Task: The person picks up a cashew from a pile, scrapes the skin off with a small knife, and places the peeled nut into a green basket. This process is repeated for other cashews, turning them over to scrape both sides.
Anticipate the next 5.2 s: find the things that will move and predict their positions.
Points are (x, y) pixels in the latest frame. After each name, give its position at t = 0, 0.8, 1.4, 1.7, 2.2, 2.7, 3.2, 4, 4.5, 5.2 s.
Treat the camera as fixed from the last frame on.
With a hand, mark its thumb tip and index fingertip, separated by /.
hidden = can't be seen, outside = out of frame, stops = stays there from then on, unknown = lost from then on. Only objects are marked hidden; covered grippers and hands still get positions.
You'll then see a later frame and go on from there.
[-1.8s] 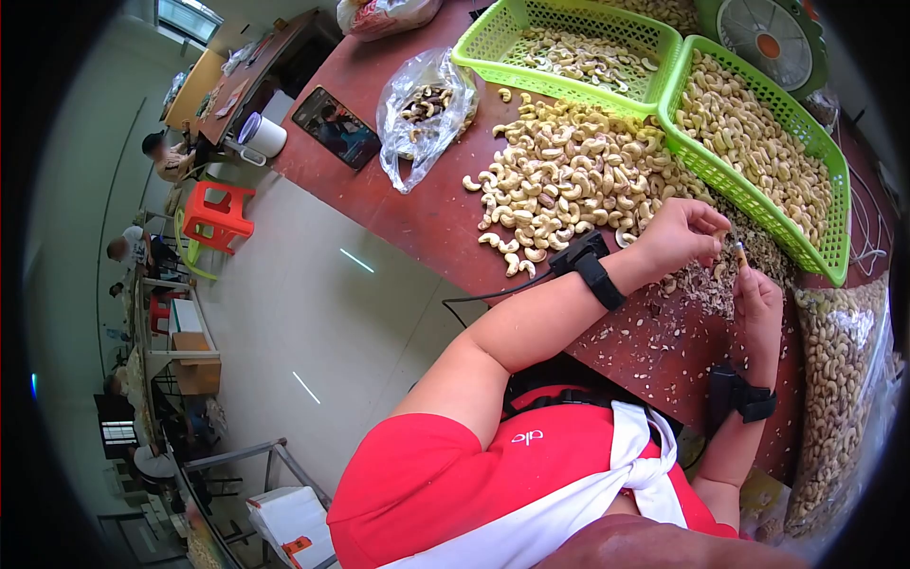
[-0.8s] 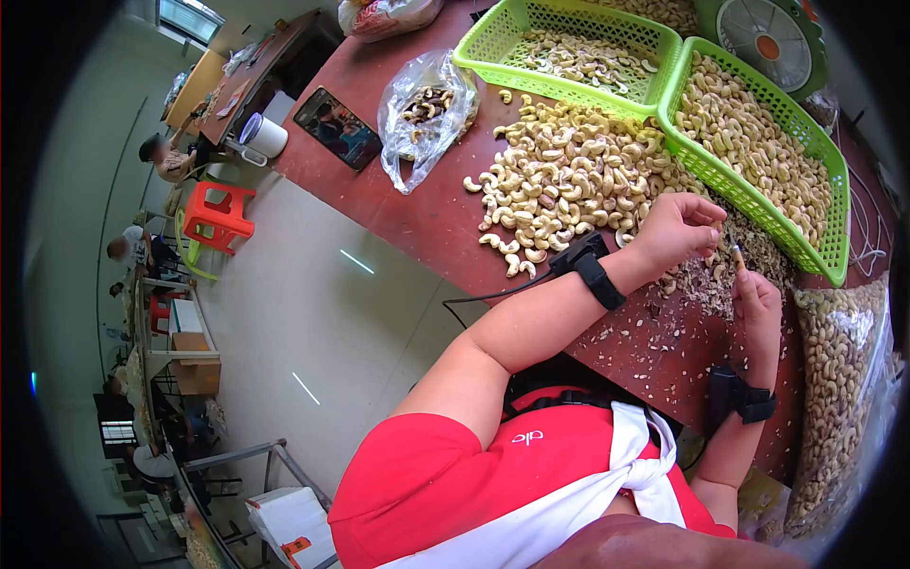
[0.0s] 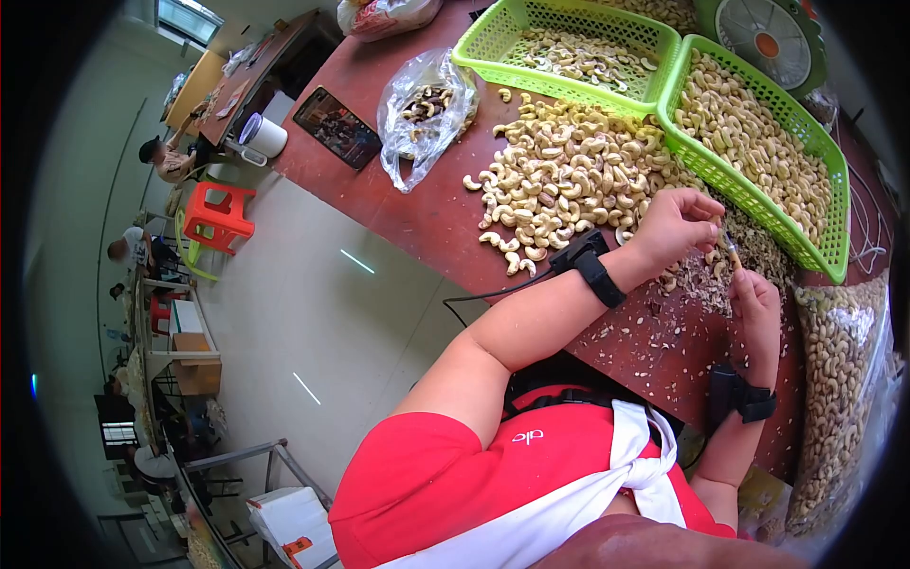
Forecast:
pale cashew nut: (715, 219) (713, 214) (728, 228) (722, 223) (735, 230) (733, 227) (735, 227) (728, 227) stops

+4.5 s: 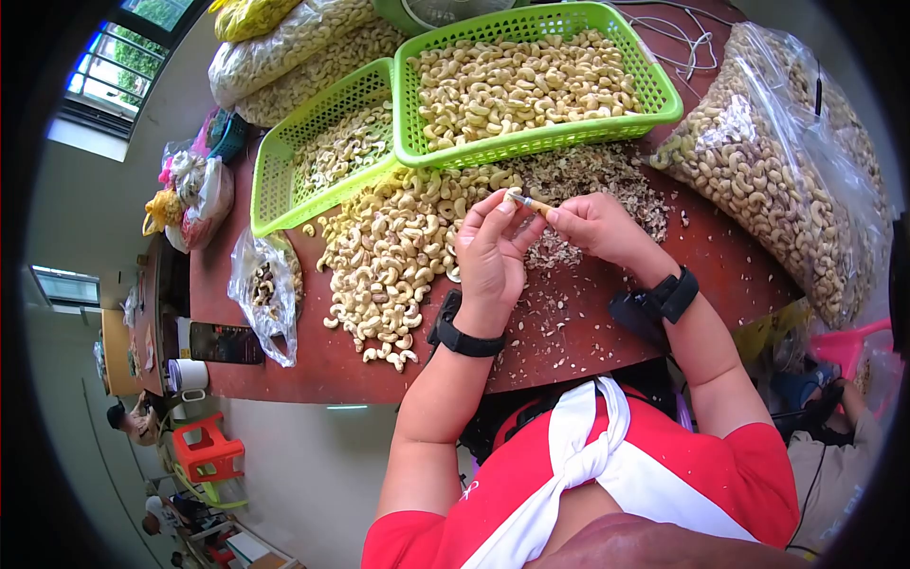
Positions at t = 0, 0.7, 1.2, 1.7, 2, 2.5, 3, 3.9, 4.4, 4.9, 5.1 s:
small knife with wooden handle: (535, 205) (534, 210) (550, 195) (537, 208) (537, 204) (534, 208) (539, 207) (539, 207) (552, 197) (557, 191) (567, 181)
pale cashew nut: (512, 193) (512, 199) (519, 201) (512, 190) (511, 193) (511, 193) (512, 193) (509, 196) (504, 189) (493, 192) hidden
left hand: (506, 208)/(503, 195) (504, 210)/(503, 195) (517, 213)/(510, 198) (506, 206)/(503, 194) (508, 210)/(502, 199) (508, 210)/(497, 193) (514, 209)/(501, 188) (517, 211)/(504, 186) (492, 202)/(496, 178) (477, 198)/(489, 182) (495, 179)/(482, 152)
right hand: (549, 213)/(563, 241) (547, 218)/(560, 244) (562, 204)/(576, 232) (550, 218)/(568, 246) (550, 213)/(565, 239) (547, 218)/(565, 244) (552, 214)/(569, 242) (551, 215)/(571, 242) (564, 204)/(581, 235) (568, 201)/(586, 231) (579, 193)/(596, 222)

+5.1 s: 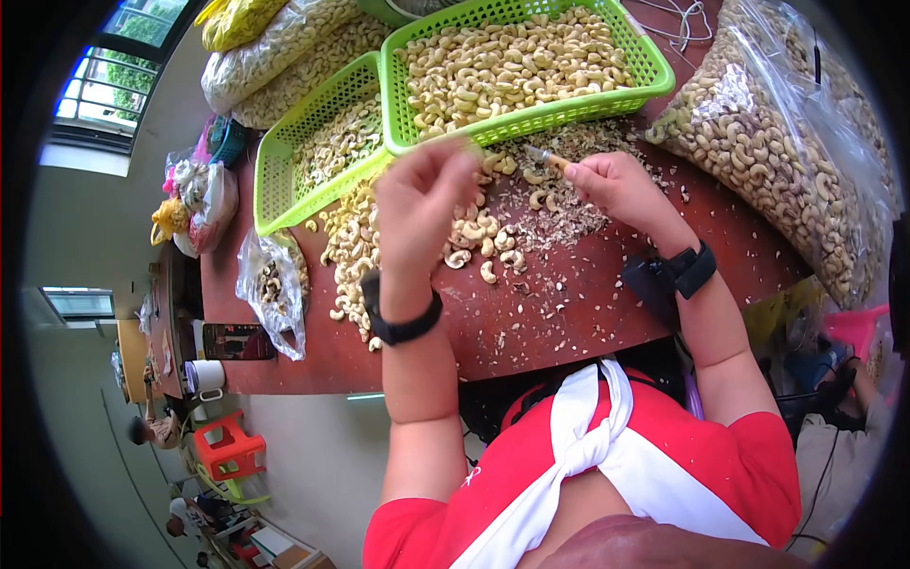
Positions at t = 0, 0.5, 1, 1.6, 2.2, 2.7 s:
left hand: (476, 165)/(463, 138) (535, 210)/(534, 207) (508, 190)/(510, 186) (472, 173)/(476, 158) (489, 175)/(468, 153) (459, 171)/(472, 147)

